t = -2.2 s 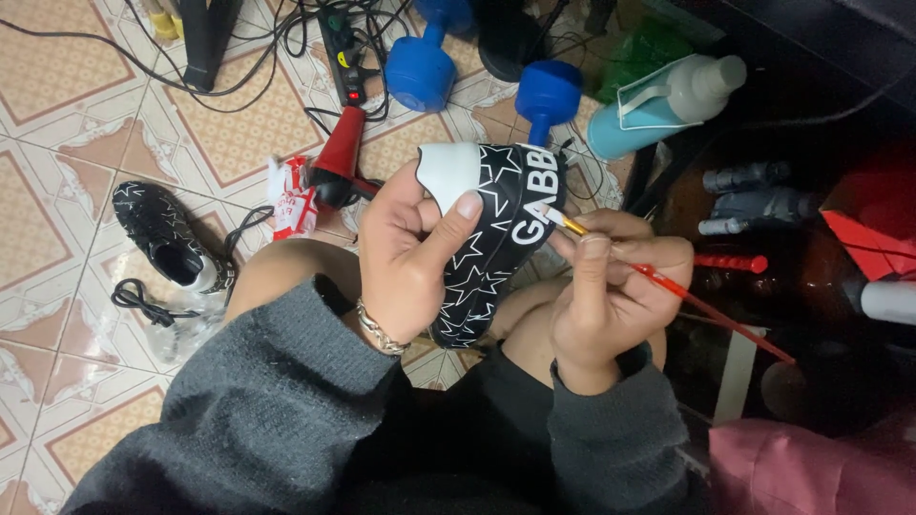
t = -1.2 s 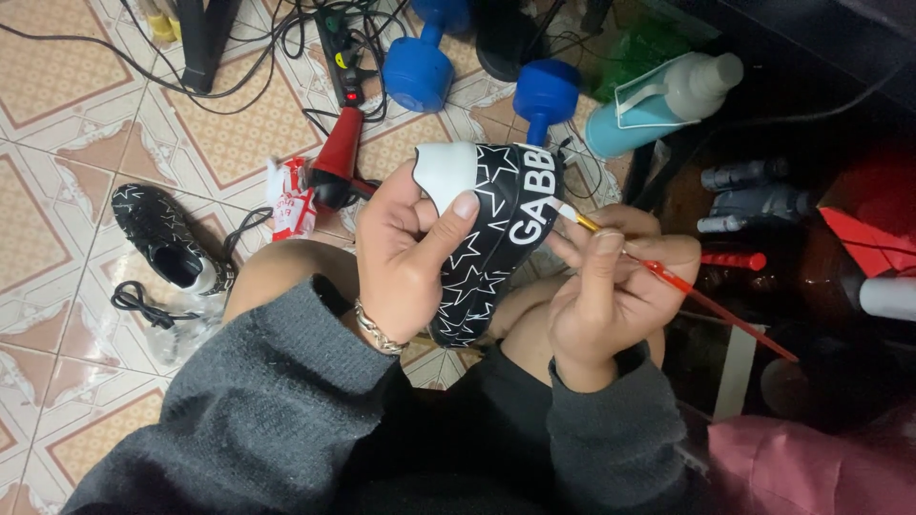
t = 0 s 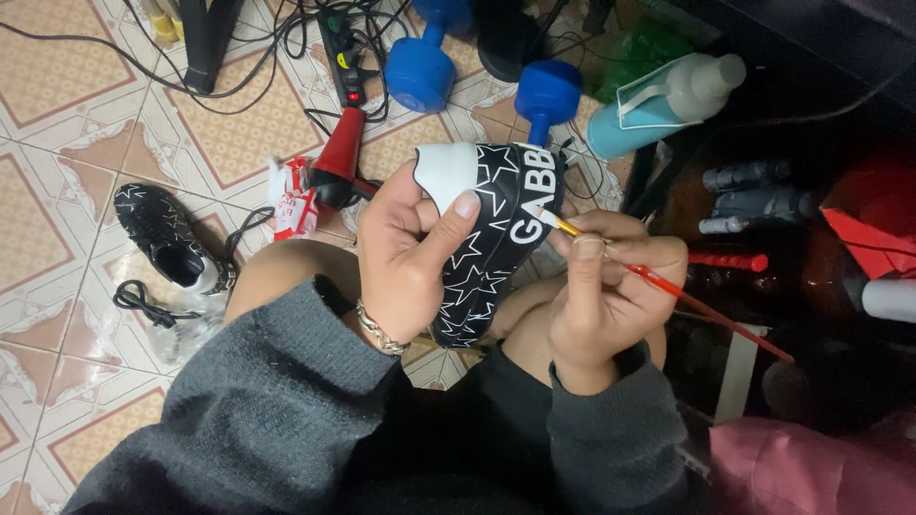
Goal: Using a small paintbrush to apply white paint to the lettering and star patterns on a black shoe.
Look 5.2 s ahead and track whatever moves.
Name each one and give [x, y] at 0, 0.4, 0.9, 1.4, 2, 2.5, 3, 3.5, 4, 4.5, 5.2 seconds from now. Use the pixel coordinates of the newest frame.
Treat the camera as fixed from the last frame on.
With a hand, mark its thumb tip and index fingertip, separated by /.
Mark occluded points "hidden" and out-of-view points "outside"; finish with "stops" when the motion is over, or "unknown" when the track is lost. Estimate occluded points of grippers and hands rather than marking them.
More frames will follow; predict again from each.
black star-patterned shoe with white lettering: [481, 237] [480, 238] [480, 236] [480, 237] [479, 237] [472, 240] [463, 244] [459, 240] [457, 242] [456, 239] [471, 223]
small red-handled paintbrush: [660, 282] [660, 282] [660, 282] [669, 283] [674, 284] [721, 285] [776, 268] [641, 262] [631, 259] [637, 261] outside
left hand: [474, 186]/[473, 176] [474, 185]/[472, 176] [472, 185]/[473, 173] [472, 185]/[473, 172] [472, 182]/[471, 173] [447, 173]/[447, 167] [434, 190]/[436, 172] [439, 178]/[438, 176] [434, 179]/[434, 172] [434, 179]/[434, 173] [455, 283]/[446, 231]
right hand: [583, 230]/[612, 255] [583, 233]/[616, 258] [588, 229]/[617, 254] [603, 231]/[628, 252] [611, 230]/[634, 253] [672, 231]/[696, 255] [697, 204]/[730, 219] [575, 211]/[592, 230] [566, 211]/[585, 227] [572, 212]/[590, 229] outside

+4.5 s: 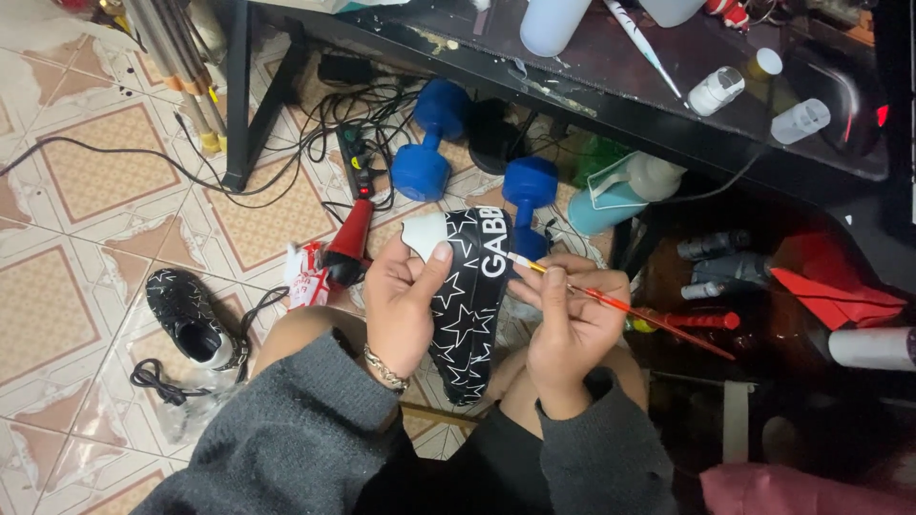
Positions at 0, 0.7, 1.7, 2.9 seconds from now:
black star-patterned shoe with white lettering: [462, 293] [474, 280] [493, 300] [476, 320]
small red-handled paintbrush: [618, 305] outside [876, 99] outside
left hand: [442, 242]/[442, 238] [462, 335]/[453, 287] [478, 337]/[472, 297] [460, 303]/[464, 290]
right hand: [559, 265]/[576, 279] [825, 150]/[913, 162] [723, 108]/[747, 89] [786, 105]/[844, 108]

